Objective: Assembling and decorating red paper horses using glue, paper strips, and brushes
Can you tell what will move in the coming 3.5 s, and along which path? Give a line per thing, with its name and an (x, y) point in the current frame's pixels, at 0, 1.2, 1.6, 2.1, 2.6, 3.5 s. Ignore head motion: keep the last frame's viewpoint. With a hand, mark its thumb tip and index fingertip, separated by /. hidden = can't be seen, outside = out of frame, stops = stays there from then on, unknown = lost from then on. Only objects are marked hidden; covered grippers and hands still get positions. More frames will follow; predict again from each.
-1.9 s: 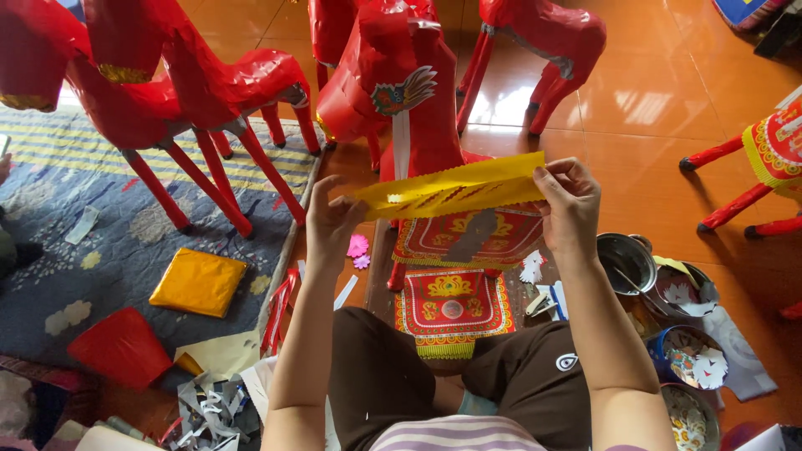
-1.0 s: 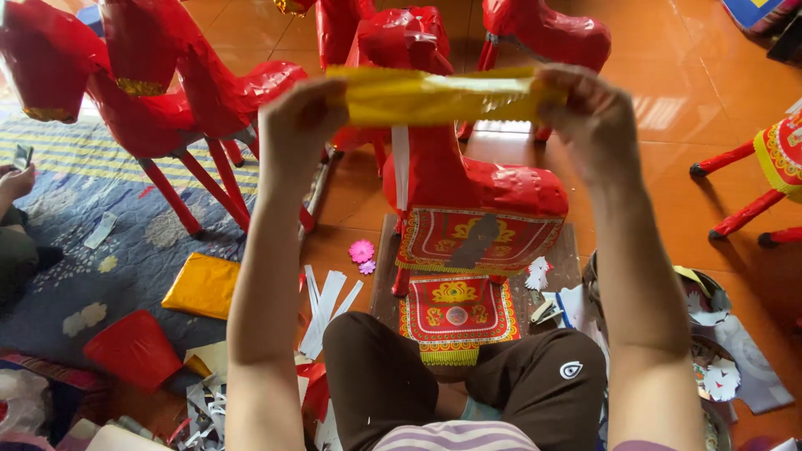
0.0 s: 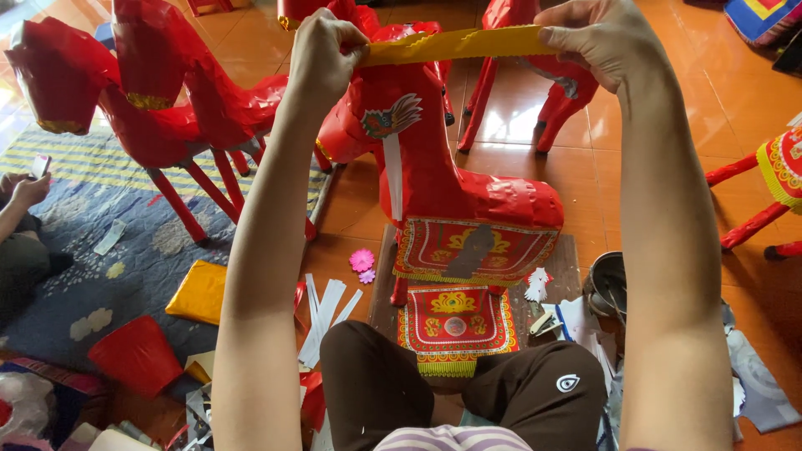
yellow fringed paper mane: (454, 45) (441, 63) (450, 62) (427, 70) stops
right hand: (538, 35)/(537, 24) (512, 96)/(513, 91) (519, 93)/(523, 82) (474, 129)/(474, 123) (447, 138)/(446, 130) (450, 151)/(451, 141)

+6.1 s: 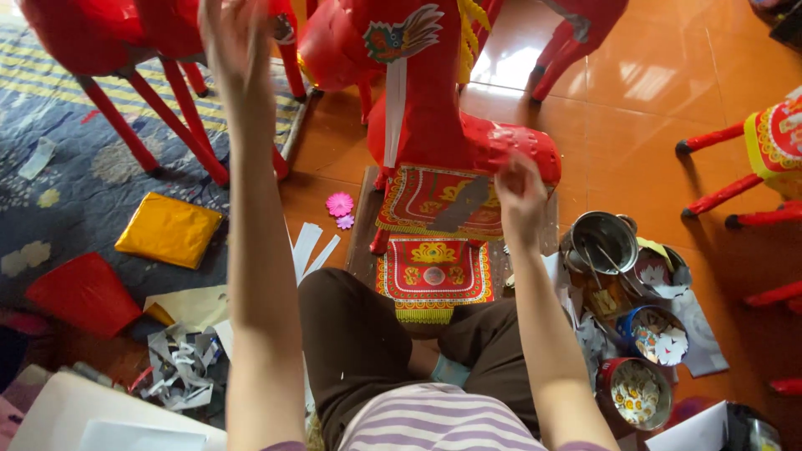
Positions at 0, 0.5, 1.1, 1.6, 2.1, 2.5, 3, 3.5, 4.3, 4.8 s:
yellow fringed paper mane: (470, 28) (470, 28) hidden hidden (476, 115) (483, 108) (500, 73) (529, 18) (529, 18) (523, 12)
red paper horse: (439, 132) (467, 141) (489, 125) (468, 119) (442, 174) (448, 165) (449, 171) (460, 160) (460, 160) (450, 160)
dark-handled glue brush: (589, 259) (589, 259) (589, 259) (589, 259) (589, 259) (589, 259) (598, 259) (607, 258) (620, 195) (583, 146)
right hand: (492, 172)/(507, 152) (421, 265)/(419, 260) (396, 136)/(415, 133) (410, 185)/(417, 175) (477, 213)/(497, 200) (486, 201)/(502, 198) (523, 246)/(532, 226) (603, 277)/(600, 273) (594, 242)/(594, 235) (569, 210)/(562, 192)

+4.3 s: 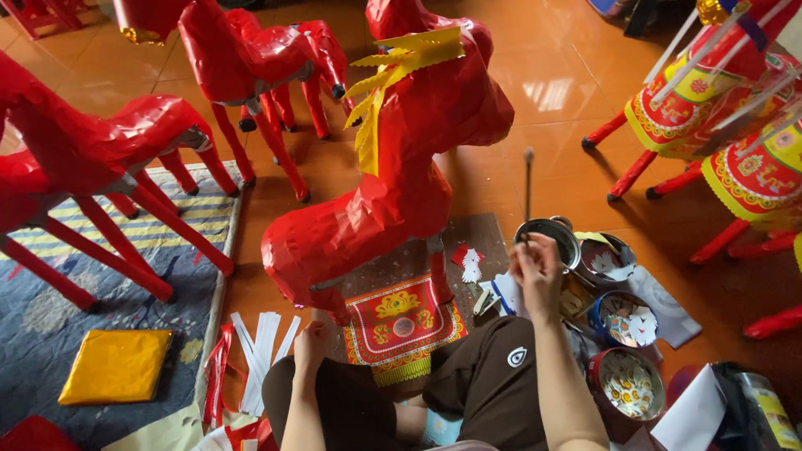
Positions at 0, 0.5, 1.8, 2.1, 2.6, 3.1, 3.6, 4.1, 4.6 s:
yellow fringed paper mane: (386, 78) (386, 72) (372, 110) (372, 114) (375, 137) (338, 129) (375, 149) (405, 132) (397, 127)
red paper horse: (376, 210) (372, 212) (365, 206) (367, 205) (366, 216) (357, 216) (365, 217) (397, 208) (386, 205)
dark-handled glue brush: (526, 200) (462, 168) (441, 181) (438, 186) (560, 219) (561, 258) (510, 250) (334, 291) (300, 289)
left hand: (323, 328)/(324, 324) (349, 314)/(331, 306) (344, 307)/(333, 302) (346, 308)/(333, 302) (342, 316)/(336, 304) (335, 322)/(326, 307) (347, 322)/(341, 308) (348, 314)/(338, 309) (343, 314)/(333, 309)
right hand: (522, 250)/(520, 243) (480, 229)/(469, 214) (456, 226)/(457, 213) (462, 221)/(462, 209) (563, 232)/(561, 224) (566, 269)/(569, 268) (525, 293)/(521, 284) (372, 316)/(374, 312) (347, 311)/(344, 315)

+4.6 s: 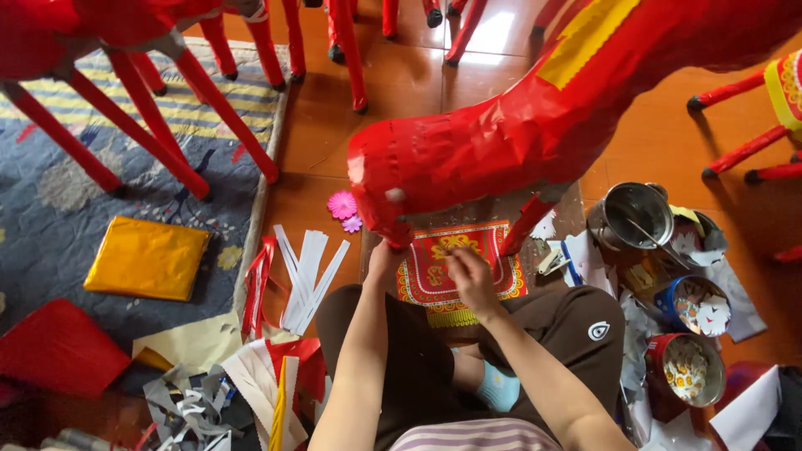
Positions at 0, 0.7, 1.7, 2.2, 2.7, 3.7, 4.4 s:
yellow fringed paper mane: (586, 38) (578, 53) (575, 63) (559, 79) (555, 48) hidden hidden
red paper horse: (501, 140) (525, 141) (517, 140) (509, 146) (543, 144) (531, 172) (531, 172)
dark-handled glue brush: (420, 225) (419, 227) (409, 223) (615, 225) (653, 238) (513, 245) (482, 248)
left hand: (412, 252)/(399, 245) (416, 251)/(404, 245) (413, 252)/(403, 249) (411, 250)/(402, 245) (398, 280)/(391, 279) (435, 300)/(430, 290) (434, 302)/(432, 293)
right hand: (446, 256)/(440, 259) (444, 257)/(441, 259) (422, 255)/(423, 252) (610, 247)/(610, 237) (653, 250)/(654, 252) (486, 261)/(495, 267) (488, 269)/(481, 267)

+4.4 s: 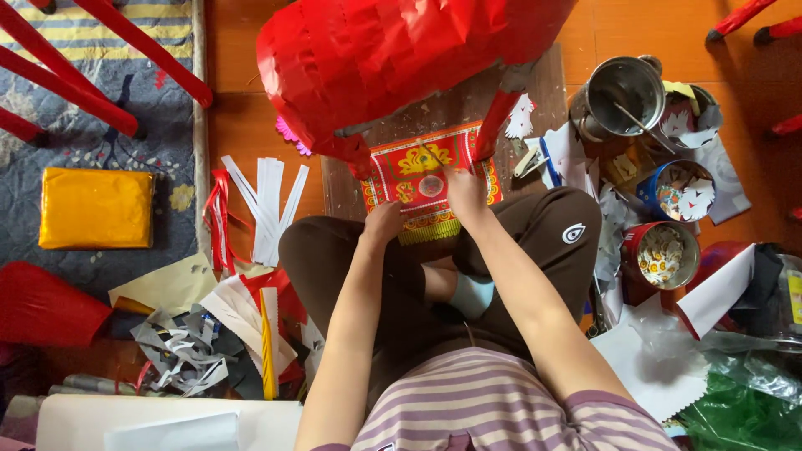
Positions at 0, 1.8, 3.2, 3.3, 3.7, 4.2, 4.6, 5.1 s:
dark-handled glue brush: (436, 158) hidden (630, 125) stops
bunch of white paper strips: (292, 200) (288, 240) hidden hidden (345, 178) (481, 183) (588, 5) outside
left hand: (404, 220)/(401, 211) (304, 180)/(302, 175) (323, 173)/(317, 174) (322, 172)/(316, 172) (363, 188)/(363, 186) (506, 149)/(511, 132) outside unknown

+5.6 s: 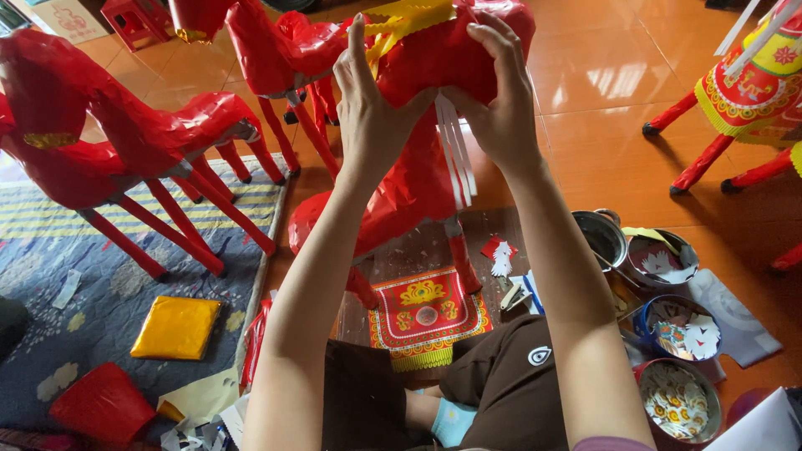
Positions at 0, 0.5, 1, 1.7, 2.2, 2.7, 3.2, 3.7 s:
colorful feathered paper cutout: hidden hidden hidden (677, 330) (676, 328) (632, 255) (557, 238) (534, 253)
left hand: (437, 87)/(356, 21) (394, 121)/(313, 74) (329, 318)/(316, 308) (340, 312)/(331, 308) stops
right hand: (442, 81)/(470, 28) (530, 108)/(538, 78) (633, 364)/(629, 372) (674, 340)/(681, 342) (672, 339)/(672, 344) (644, 260)/(637, 253) (556, 236)/(553, 236) (540, 260)/(541, 246)

